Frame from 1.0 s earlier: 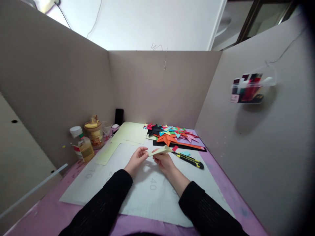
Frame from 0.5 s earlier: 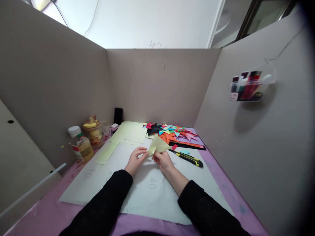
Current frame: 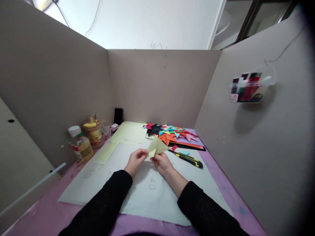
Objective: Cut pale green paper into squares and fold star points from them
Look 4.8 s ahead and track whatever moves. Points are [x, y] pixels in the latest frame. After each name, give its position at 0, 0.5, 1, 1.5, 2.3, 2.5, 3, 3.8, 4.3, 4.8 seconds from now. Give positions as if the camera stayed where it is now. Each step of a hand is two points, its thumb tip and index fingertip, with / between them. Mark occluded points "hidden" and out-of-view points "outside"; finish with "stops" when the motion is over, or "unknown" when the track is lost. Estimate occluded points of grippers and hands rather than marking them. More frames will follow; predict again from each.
folded pale green paper: [157, 147] [160, 147] [162, 154] [161, 146] [164, 145] [164, 145] [163, 144] [153, 146] [149, 146] [147, 146]
left hand: [148, 154]/[148, 154] [149, 155]/[150, 154] [151, 159]/[154, 158] [149, 155]/[148, 155] [149, 155]/[148, 157] [150, 156]/[149, 158] [152, 157]/[150, 160] [148, 154]/[148, 157] [143, 151]/[143, 154] [137, 146]/[138, 147]
right hand: [151, 154]/[151, 152] [153, 153]/[153, 152] [151, 157]/[152, 152] [151, 155]/[152, 154] [155, 150]/[155, 151] [154, 150]/[155, 151] [154, 150]/[156, 151] [148, 156]/[148, 157] [146, 161]/[147, 163] [146, 162]/[147, 164]

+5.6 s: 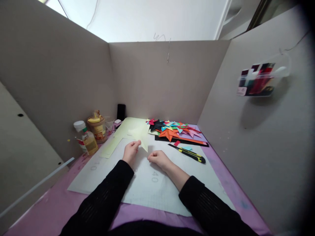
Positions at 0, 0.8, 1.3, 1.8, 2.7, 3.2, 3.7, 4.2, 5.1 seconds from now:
folded pale green paper: [141, 138] [145, 143] [146, 145] [154, 143] [155, 141] [161, 141] [149, 147] [151, 144] [146, 148]
left hand: [141, 141]/[139, 146] [130, 136]/[129, 138] [152, 150]/[150, 144] [154, 151]/[152, 147] [154, 150]/[154, 149] [154, 154]/[157, 146] [151, 148]/[149, 143] [140, 140]/[144, 138] [144, 143]/[144, 142]
right hand: [148, 158]/[150, 160] [148, 156]/[153, 158] [152, 149]/[154, 151] [165, 139]/[166, 142] [155, 147]/[155, 148] [153, 148]/[150, 145] [151, 151]/[151, 150] [153, 150]/[153, 145] [154, 153]/[147, 146]

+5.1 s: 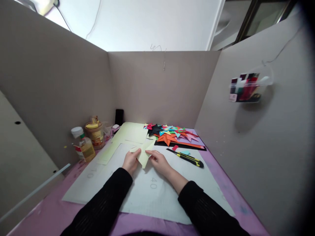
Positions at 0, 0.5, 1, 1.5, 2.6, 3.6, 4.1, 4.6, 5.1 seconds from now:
folded pale green paper: [144, 153] [149, 150] [154, 145] [152, 148] [151, 158] [148, 157] [148, 156] [149, 156] [151, 155]
left hand: [142, 149]/[142, 147] [144, 150]/[142, 147] [145, 159]/[146, 149] [145, 154]/[144, 152] [145, 151]/[143, 147] [146, 153]/[143, 155] [146, 153]/[143, 155] [147, 153]/[144, 154] [149, 154]/[145, 148]
right hand: [152, 159]/[145, 152] [156, 154]/[153, 150] [156, 152]/[155, 151] [156, 152]/[155, 150] [155, 153]/[158, 149] [156, 154]/[154, 151] [157, 155]/[154, 154] [156, 154]/[157, 153] [156, 152]/[160, 147]

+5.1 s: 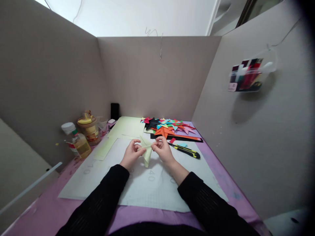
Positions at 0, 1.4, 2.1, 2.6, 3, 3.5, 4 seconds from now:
folded pale green paper: [147, 149] [138, 146] [138, 148] [145, 149] [145, 152] [142, 165] [143, 167]
left hand: [146, 148]/[141, 143] [137, 142]/[135, 138] [137, 141]/[136, 140] [141, 151]/[140, 140] [145, 152]/[146, 147] [146, 148]/[154, 158] [147, 148]/[154, 159]
right hand: [152, 146]/[157, 141] [142, 156]/[147, 151] [144, 156]/[145, 149] [156, 144]/[154, 142] [155, 145]/[154, 143] [150, 151]/[149, 147] [151, 150]/[151, 144]

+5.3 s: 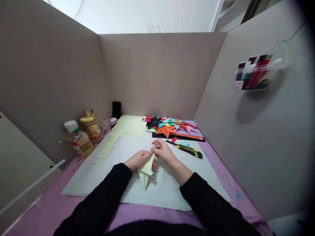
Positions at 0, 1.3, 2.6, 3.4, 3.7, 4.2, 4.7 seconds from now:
folded pale green paper: [146, 169] [154, 158] [147, 157] [153, 150] [151, 151] [148, 149] [148, 148]
left hand: [154, 152]/[156, 161] [149, 155]/[148, 163] [148, 148]/[148, 151] [145, 146]/[145, 147] [147, 147]/[147, 147] [144, 145]/[144, 144] [143, 146]/[144, 148]
right hand: [152, 149]/[154, 145] [157, 143]/[161, 137] [161, 139]/[168, 138] [160, 140]/[165, 138] [160, 141]/[164, 139] [160, 140]/[162, 136] [156, 143]/[158, 142]

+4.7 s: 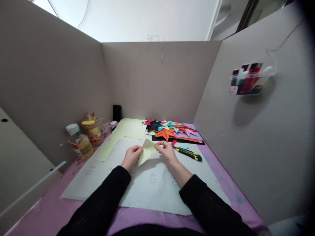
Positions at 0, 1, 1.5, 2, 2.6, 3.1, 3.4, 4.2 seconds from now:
left hand: [143, 149]/[144, 151] [142, 147]/[141, 151] [144, 148]/[144, 145] [143, 147]/[140, 142] [143, 148]/[135, 138] [144, 148]/[142, 143] [138, 143]/[136, 141] [139, 144]/[138, 142]
right hand: [156, 146]/[157, 145] [156, 145]/[156, 145] [154, 148]/[154, 150] [152, 149]/[151, 148] [154, 149]/[155, 143] [155, 146]/[158, 145] [152, 149]/[154, 146] [151, 154]/[151, 149]

